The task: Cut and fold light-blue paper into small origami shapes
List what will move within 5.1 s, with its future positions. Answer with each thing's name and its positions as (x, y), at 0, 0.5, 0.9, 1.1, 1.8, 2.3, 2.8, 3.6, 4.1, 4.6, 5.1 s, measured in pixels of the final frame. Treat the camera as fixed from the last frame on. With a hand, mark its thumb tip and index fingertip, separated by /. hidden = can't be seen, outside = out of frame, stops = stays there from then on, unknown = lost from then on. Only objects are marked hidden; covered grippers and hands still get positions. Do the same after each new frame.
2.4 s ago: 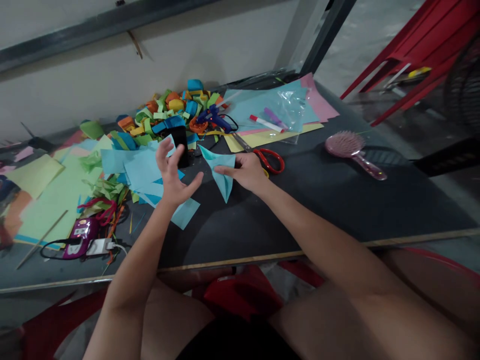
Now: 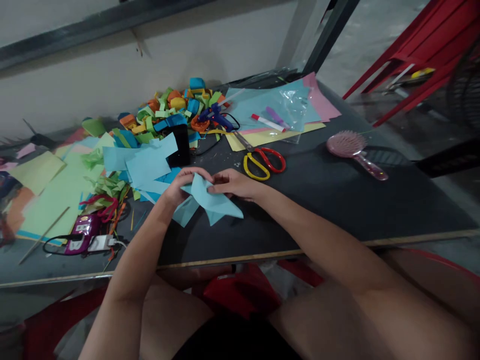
light-blue origami paper: (212, 201) (211, 172) (208, 184) (208, 184) (209, 183) (209, 183) (208, 182) (200, 175) (195, 174) (197, 173) (203, 158)
left hand: (201, 174)/(205, 180) (201, 163)/(199, 160) (212, 170)/(205, 173) (212, 170)/(205, 172) (210, 167)/(204, 173) (211, 167)/(195, 182) (207, 163)/(200, 170) (193, 153)/(185, 170) (189, 154)/(181, 171) (188, 153)/(184, 170) (207, 161)/(196, 179)
right hand: (207, 189)/(209, 188) (213, 169)/(221, 171) (211, 173)/(214, 170) (211, 172)/(213, 173) (212, 169)/(211, 170) (216, 163)/(228, 179) (210, 173)/(218, 179) (205, 187)/(220, 197) (204, 193)/(211, 198) (201, 191)/(207, 194) (207, 170)/(212, 182)

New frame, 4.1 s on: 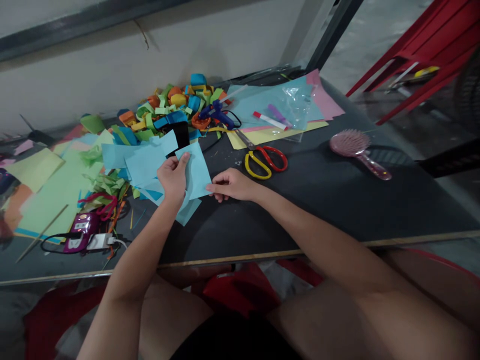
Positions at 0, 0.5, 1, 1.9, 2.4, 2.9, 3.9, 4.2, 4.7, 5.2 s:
light-blue origami paper: (195, 173) (197, 172) (204, 157) (205, 156) (207, 160) (207, 151) (215, 159) (218, 157) (214, 167) (214, 168)
left hand: (189, 152)/(181, 169) (188, 152)/(184, 168) (207, 159)/(196, 178) (206, 159)/(203, 170) (207, 163)/(207, 152) (208, 167)/(204, 158) (208, 174)/(209, 175) (211, 170)/(202, 151) (207, 163)/(205, 162) (206, 162)/(203, 161)
right hand: (204, 192)/(212, 198) (201, 190)/(207, 193) (208, 168)/(212, 181) (222, 152)/(219, 156) (213, 165)/(216, 170) (216, 165)/(215, 168) (212, 161)/(211, 168) (216, 161)/(217, 163) (213, 169)/(212, 167) (220, 157)/(222, 171)

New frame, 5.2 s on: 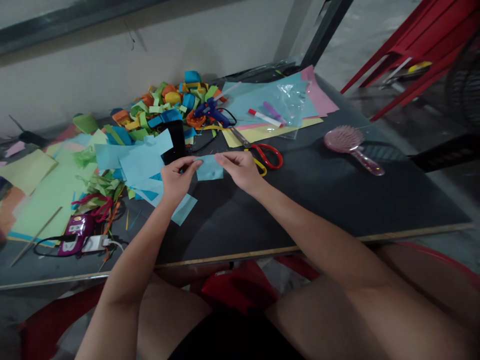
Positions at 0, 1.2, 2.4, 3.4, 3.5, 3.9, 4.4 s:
light-blue origami paper: (209, 167) (218, 166) (211, 179) (207, 175) stops
left hand: (201, 161)/(198, 161) (209, 165)/(208, 173) (204, 169)/(205, 168) (206, 167)/(203, 164) (204, 162)/(203, 166) (204, 161)/(201, 171) (202, 159)/(197, 175)
right hand: (214, 157)/(217, 170) (222, 149)/(225, 152) (217, 166)/(214, 167) (209, 171)/(209, 149) (209, 170)/(209, 149) (210, 170)/(208, 151) (210, 173)/(207, 157)

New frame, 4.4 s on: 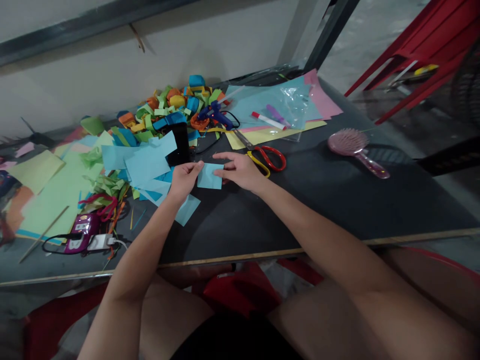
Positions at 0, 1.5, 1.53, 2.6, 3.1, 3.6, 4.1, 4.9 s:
left hand: (206, 161)/(201, 176) (210, 169)/(206, 178) (210, 169)/(206, 178) (211, 169)/(206, 177) (213, 170)/(205, 179) (213, 170)/(203, 180) (209, 166)/(201, 175) (210, 166)/(209, 171)
right hand: (213, 174)/(211, 158) (211, 179)/(211, 159) (211, 179)/(210, 159) (211, 170)/(210, 175) (210, 175)/(212, 177) (211, 173)/(213, 178) (207, 184)/(211, 183) (213, 169)/(212, 175)

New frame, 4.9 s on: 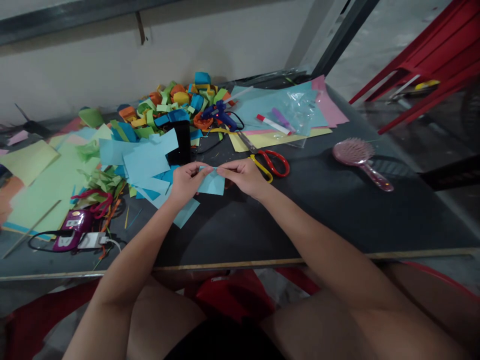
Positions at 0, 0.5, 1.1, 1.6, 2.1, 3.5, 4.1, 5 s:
light-blue origami paper: (212, 183) (211, 189) (213, 188) (214, 187) (214, 185) (211, 163) stops
left hand: (211, 167)/(210, 172) (214, 172)/(210, 179) (212, 172)/(211, 179) (211, 172)/(216, 173) (210, 172)/(216, 171) (214, 168)/(206, 179) (206, 164)/(199, 179) (208, 164)/(199, 179)
right hand: (215, 171)/(214, 176) (211, 177)/(220, 182) (214, 174)/(220, 184) (212, 174)/(213, 184) (214, 173)/(219, 184) (219, 161)/(217, 172) (214, 168)/(218, 179) (215, 167)/(216, 175)

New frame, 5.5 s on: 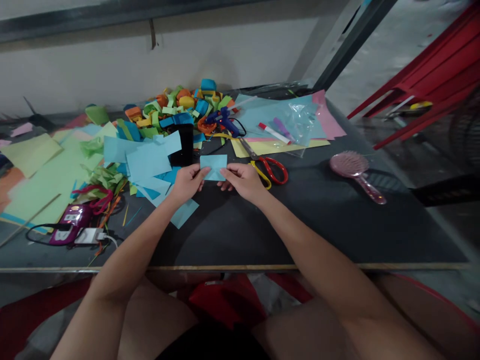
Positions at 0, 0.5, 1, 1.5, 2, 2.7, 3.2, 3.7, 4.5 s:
light-blue origami paper: (214, 167) (213, 167) (213, 174) (218, 162) (218, 160) (215, 172) (217, 169) (217, 170) (221, 178)
left hand: (210, 168)/(200, 182) (208, 167)/(201, 181) (207, 165)/(197, 180) (216, 173)/(213, 172) (212, 178)/(215, 168) (211, 178)/(212, 179) (204, 172)/(208, 172) (213, 175)/(215, 166) (217, 181)/(219, 182)
right hand: (217, 170)/(222, 180) (217, 170)/(221, 181) (215, 171)/(218, 181) (217, 170)/(222, 181) (216, 168)/(223, 178) (223, 175)/(221, 175) (237, 172)/(236, 174) (222, 170)/(222, 175) (227, 178)/(226, 181)

